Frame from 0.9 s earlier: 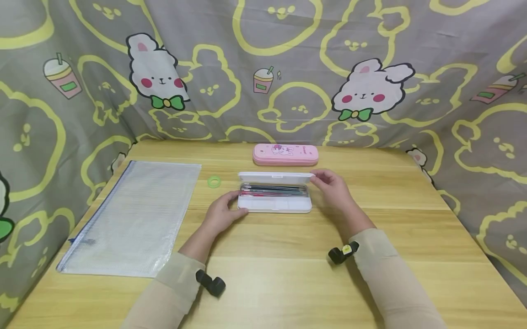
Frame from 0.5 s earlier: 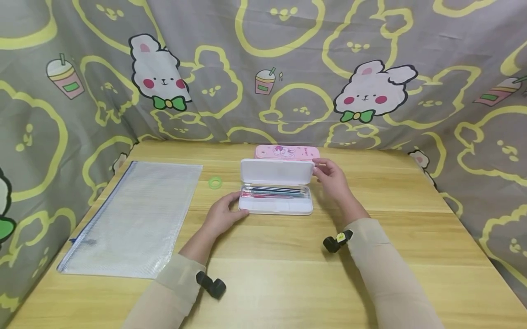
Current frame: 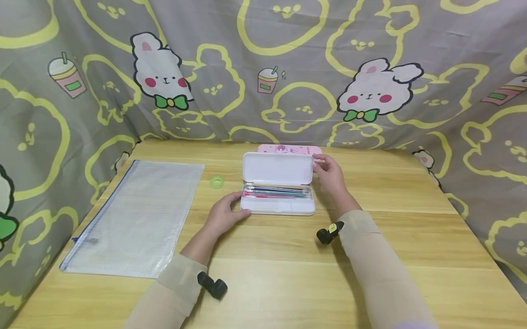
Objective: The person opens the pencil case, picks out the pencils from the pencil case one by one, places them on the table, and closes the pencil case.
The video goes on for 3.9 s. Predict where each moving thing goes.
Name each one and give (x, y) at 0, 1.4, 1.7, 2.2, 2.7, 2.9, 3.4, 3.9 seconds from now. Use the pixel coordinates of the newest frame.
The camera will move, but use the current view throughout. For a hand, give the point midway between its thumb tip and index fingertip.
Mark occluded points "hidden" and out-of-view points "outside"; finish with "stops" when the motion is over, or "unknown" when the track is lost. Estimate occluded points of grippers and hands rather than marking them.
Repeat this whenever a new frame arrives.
right hand: (315, 160) (314, 163) (314, 163) (315, 164) (315, 180) (306, 191) (302, 197) (302, 197)

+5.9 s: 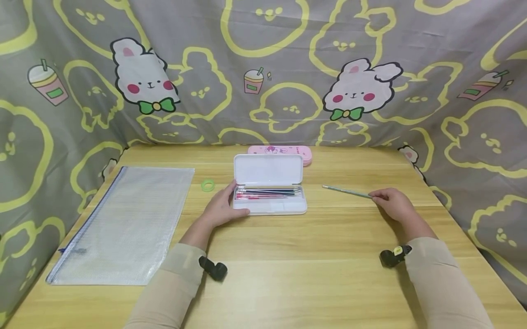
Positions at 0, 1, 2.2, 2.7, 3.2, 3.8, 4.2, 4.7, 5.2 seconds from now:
dark blue pencil: hidden hidden (266, 190) (266, 190) (268, 187) (310, 184) (340, 191) (349, 195) (349, 195)
right hand: (374, 197) (326, 187) (286, 193) (286, 192) (292, 190) (333, 188) (362, 195) (370, 200) (371, 201)

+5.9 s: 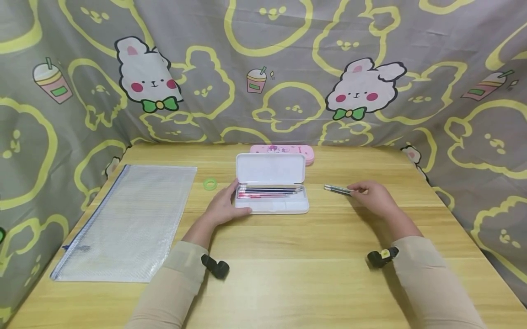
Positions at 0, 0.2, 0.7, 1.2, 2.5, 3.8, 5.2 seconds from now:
dark blue pencil: (271, 191) (271, 191) (271, 191) (270, 190) (285, 184) (351, 198) hidden
right hand: (351, 191) (334, 188) (298, 189) (290, 192) (306, 188) (373, 205) (332, 191)

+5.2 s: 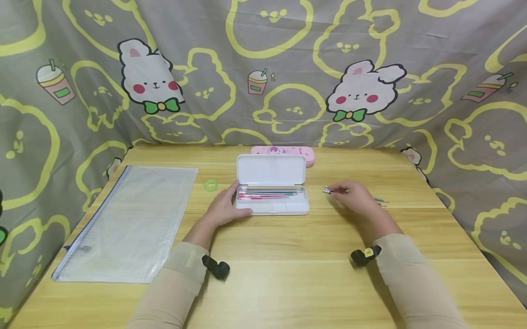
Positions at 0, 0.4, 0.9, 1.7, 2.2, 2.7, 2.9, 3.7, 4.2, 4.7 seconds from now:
dark patterned pencil: hidden hidden (271, 192) (270, 193) (270, 192) (270, 193) (270, 193) (270, 192) (277, 188) (314, 188)
right hand: (332, 192) (304, 190) (291, 193) (290, 196) (290, 196) (290, 197) (290, 197) (290, 194) (302, 191) (340, 194)

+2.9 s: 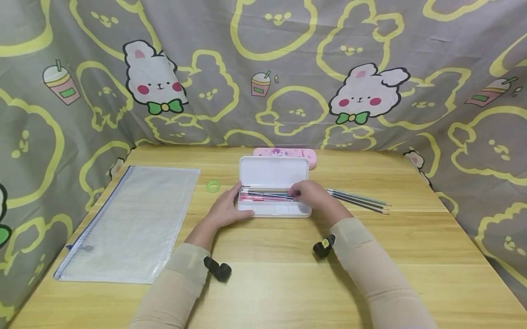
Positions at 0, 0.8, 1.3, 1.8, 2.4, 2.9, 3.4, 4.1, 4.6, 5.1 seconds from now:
dark patterned pencil: (273, 195) (273, 193) (280, 190) (318, 191) (355, 204) (356, 209) stops
right hand: (292, 199) (292, 196) (304, 193) (343, 196) (381, 211) (381, 216) (380, 217) (334, 198) (303, 193) (296, 195)

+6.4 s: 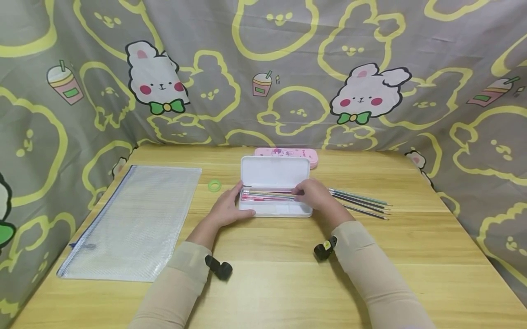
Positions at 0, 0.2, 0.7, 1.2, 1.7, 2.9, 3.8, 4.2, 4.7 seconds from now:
tan pencil: (274, 193) (274, 193) (277, 190) (308, 190) (342, 200) (356, 213) (371, 219) stops
right hand: (295, 198) (294, 197) (302, 193) (333, 195) (369, 208) (382, 223) (345, 203) (312, 194) (294, 196)

